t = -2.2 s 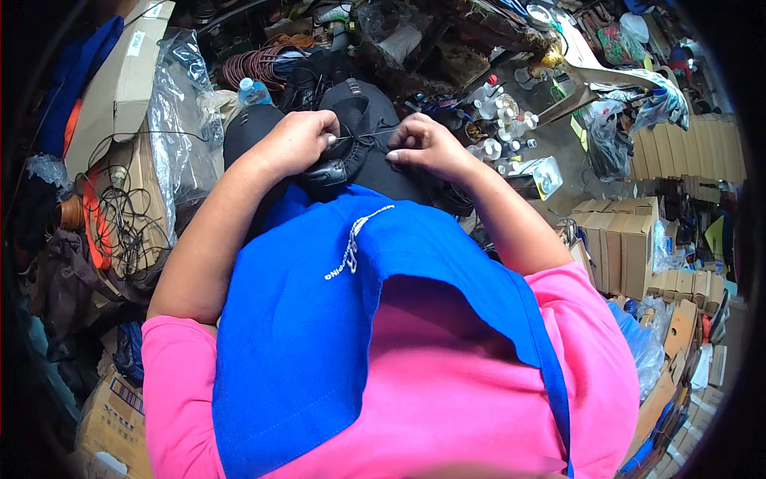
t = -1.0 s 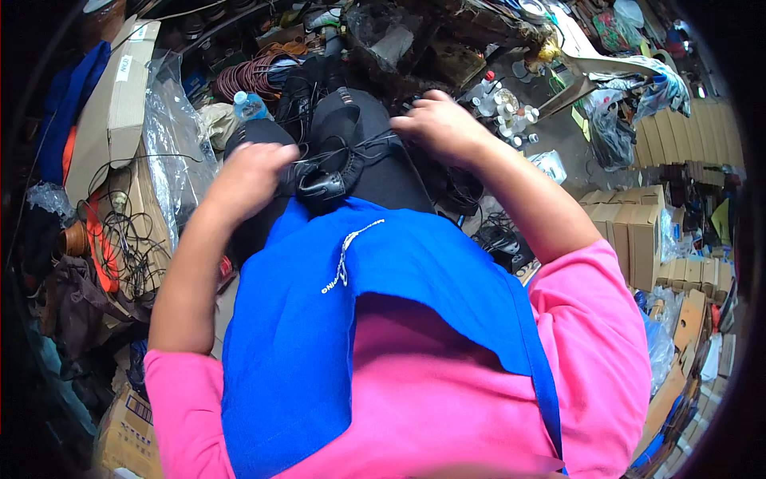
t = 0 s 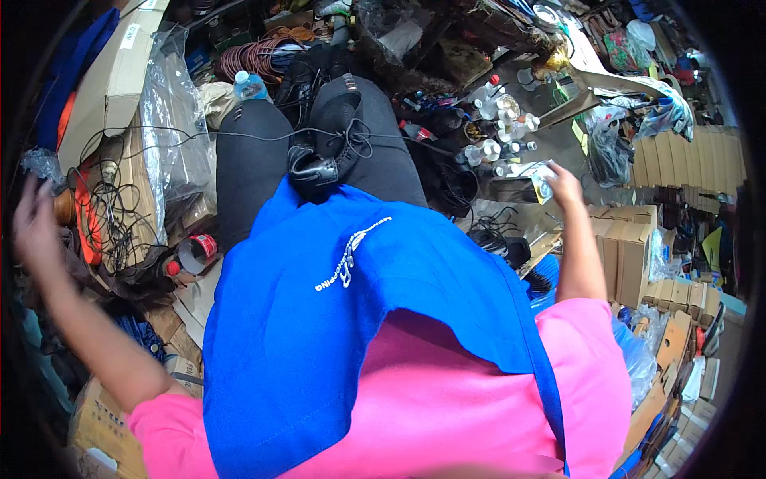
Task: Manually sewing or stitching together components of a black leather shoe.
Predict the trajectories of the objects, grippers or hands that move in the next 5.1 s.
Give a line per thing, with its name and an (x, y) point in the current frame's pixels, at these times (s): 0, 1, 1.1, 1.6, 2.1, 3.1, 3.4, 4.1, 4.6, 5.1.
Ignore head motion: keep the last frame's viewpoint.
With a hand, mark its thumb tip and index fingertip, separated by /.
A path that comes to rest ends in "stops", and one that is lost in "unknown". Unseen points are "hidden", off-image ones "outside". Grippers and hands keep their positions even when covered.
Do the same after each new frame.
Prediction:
black sewing thread: (358, 135) (383, 131) (387, 131) hidden hidden hidden (361, 139) (332, 132) (356, 136) (364, 139)
steel sewing needle: hidden (374, 118) (369, 122) (363, 134) hidden hidden hidden (371, 136) hidden hidden
right hand: (543, 178)/(547, 163) (395, 120)/(388, 112) (384, 119)/(379, 112) (376, 142)/(372, 134) (370, 149)/(370, 143) (361, 136)/(363, 130) (375, 147)/(383, 134) (438, 96)/(439, 128) (443, 126)/(442, 111) (371, 150)/(379, 145)

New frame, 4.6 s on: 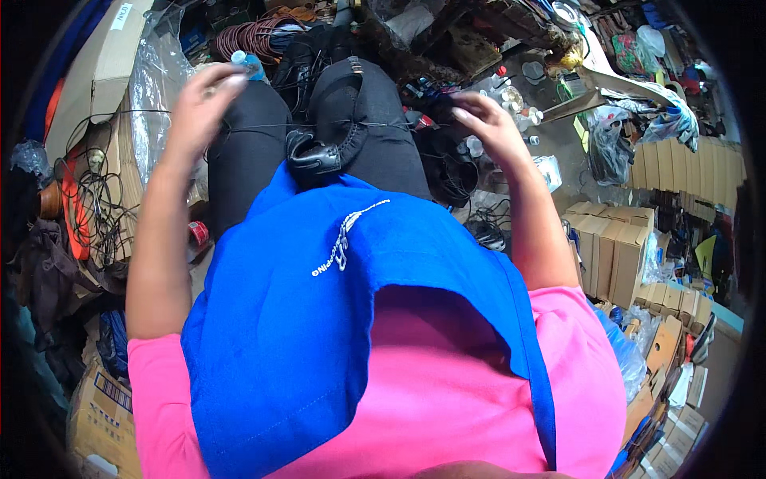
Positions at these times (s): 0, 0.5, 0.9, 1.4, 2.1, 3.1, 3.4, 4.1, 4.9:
black sewing thread: (359, 123) (367, 127) (373, 133) (379, 132) (377, 131) (377, 132) (377, 134) (376, 138) (376, 143)
steel sewing needle: hidden hidden hidden (374, 113) (369, 117) (354, 118) (352, 117) (358, 118) (357, 123)
steel sewing needle: hidden hidden hidden hidden hidden hidden (331, 131) (345, 119) (350, 124)
left hand: (238, 81)/(242, 75) (359, 110)/(359, 79) (365, 113)/(364, 82) (353, 104)/(361, 87) (351, 108)/(364, 96) (309, 103)/(336, 82) (308, 132)/(316, 123) (321, 126)/(334, 115) (332, 130)/(343, 119)
right hand: (451, 117)/(449, 100) (375, 139)/(383, 133) (391, 152)/(418, 150) (410, 130)/(391, 115) (403, 124)/(381, 113) (387, 128)/(371, 114) (385, 143)/(364, 124) (396, 116)/(368, 114) (396, 126)/(369, 119)

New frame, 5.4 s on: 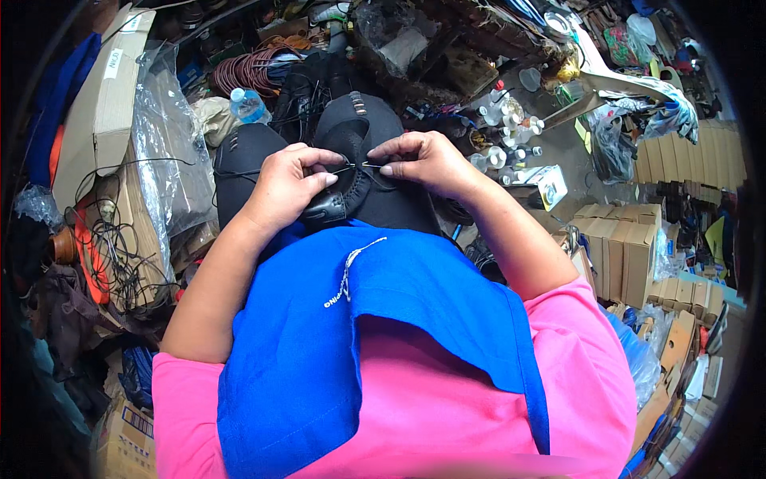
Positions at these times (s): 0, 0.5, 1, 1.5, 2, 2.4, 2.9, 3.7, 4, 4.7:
black sewing thread: (378, 182) (378, 181) (377, 177) (363, 166) (368, 158) (365, 161) (366, 166) (371, 161) stops
steel sewing needle: (342, 169) hidden hidden hidden (235, 161) hidden hidden hidden hidden hidden
steel sewing needle: (373, 165) (378, 159) (383, 152) (400, 128) (418, 103) hidden hidden hidden hidden hidden
left hand: (328, 182)/(339, 161) (349, 172)/(345, 164) (342, 163)/(339, 157) (339, 163)/(338, 157) (230, 164)/(231, 163) (200, 217)/(199, 207) (108, 229)/(97, 205) (254, 200)/(247, 197) (234, 212)/(233, 193) (163, 217)/(160, 203)
right hand: (383, 173)/(370, 156) (374, 165)/(376, 159) (413, 154)/(416, 151) (395, 156)/(390, 148) (429, 105)/(425, 108) (437, 160)/(426, 145) (541, 170)/(542, 155) (414, 160)/(424, 158) (452, 136)/(463, 140) (486, 142)/(484, 142)

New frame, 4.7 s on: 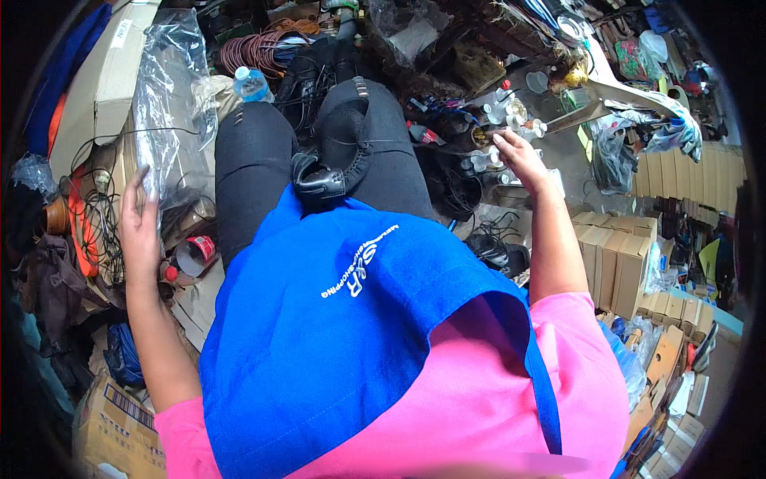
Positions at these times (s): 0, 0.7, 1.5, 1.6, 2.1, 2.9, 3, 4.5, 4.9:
black leather shoe: (332, 159) (333, 161) (336, 161) (336, 161) (332, 161) (338, 159) (337, 159) (354, 158) (339, 164)
black sewing thread: (371, 145) (377, 148) hidden hidden hidden (377, 151) (378, 151) (386, 160) (386, 158)
left hand: (157, 189)/(155, 175) (352, 140)/(358, 115) (348, 154)/(366, 134) (347, 153)/(365, 134) (345, 154)/(364, 135) (325, 158)/(325, 142) (320, 155)/(320, 142) (346, 199)/(341, 175) (357, 138)/(359, 116)
right hand: (489, 138)/(487, 138) (387, 140)/(384, 133) (387, 152)/(378, 147) (386, 152)/(377, 147) (382, 155)/(380, 152) (383, 155)/(390, 147) (383, 157)/(393, 149) (364, 136)/(384, 128) (374, 162)/(392, 154)

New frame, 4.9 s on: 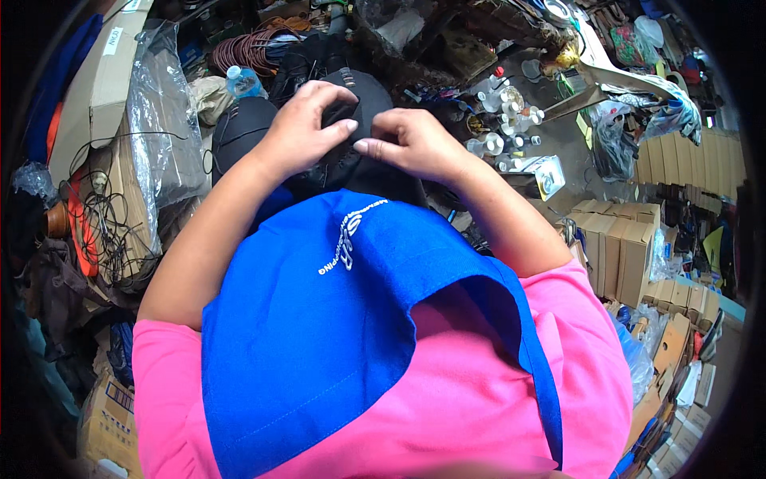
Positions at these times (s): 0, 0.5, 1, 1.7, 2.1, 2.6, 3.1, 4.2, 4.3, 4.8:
steel sewing needle: hidden (391, 131) (363, 137) (364, 136) (366, 134) (365, 135) (352, 136) (358, 135) stops
left hand: (345, 127)/(346, 105) (355, 125)/(356, 105) (349, 127)/(359, 117) (345, 136)/(362, 121) (344, 136)/(364, 117) (347, 136)/(364, 117) (301, 135)/(330, 115) (319, 145)/(331, 132) (320, 145)/(332, 132) (331, 144)/(342, 133)
right hand: (362, 150)/(381, 142) (405, 153)/(415, 155) (393, 147)/(378, 136) (384, 142)/(372, 131) (385, 139)/(372, 133) (385, 142)/(375, 135) (381, 157)/(367, 141) (392, 139)/(365, 135) (386, 139)/(366, 136) (383, 141)/(363, 135)

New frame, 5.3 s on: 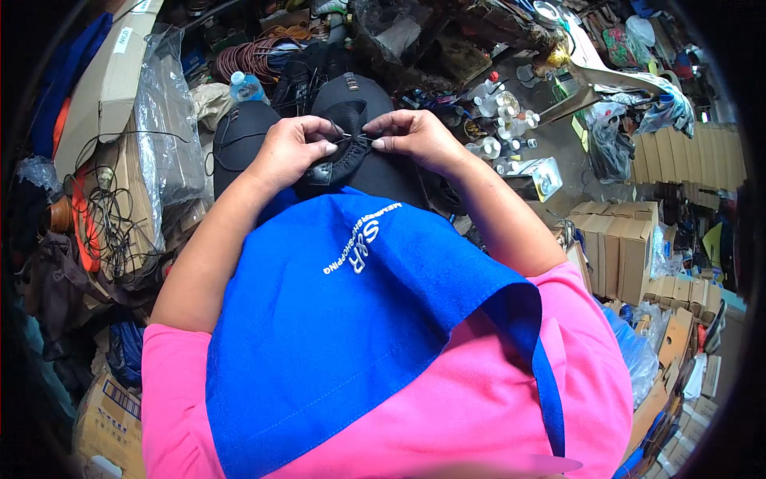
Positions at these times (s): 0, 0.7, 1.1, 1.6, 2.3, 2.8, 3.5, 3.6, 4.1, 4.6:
black sewing thread: (366, 143) (366, 143) (383, 150) (347, 138) (342, 140) (358, 139) (361, 133) (359, 133) (386, 135) (376, 146)
steel sewing needle: (370, 139) (378, 129) (386, 128) hidden hidden hidden hidden hidden (375, 124) (367, 138)
left hand: (334, 150)/(340, 136) (328, 144)/(326, 137) (338, 140)/(339, 132) (312, 146)/(315, 140) (272, 181)/(271, 177) unknown
right hand: (375, 145)/(366, 132) (379, 141)/(385, 138) (411, 113)/(416, 106) (391, 138)/(379, 132) (388, 152)/(378, 140) (547, 166)/(549, 152) (451, 124)/(457, 130) (461, 128)/(465, 133) (395, 123)/(390, 116) (379, 140)/(372, 131)

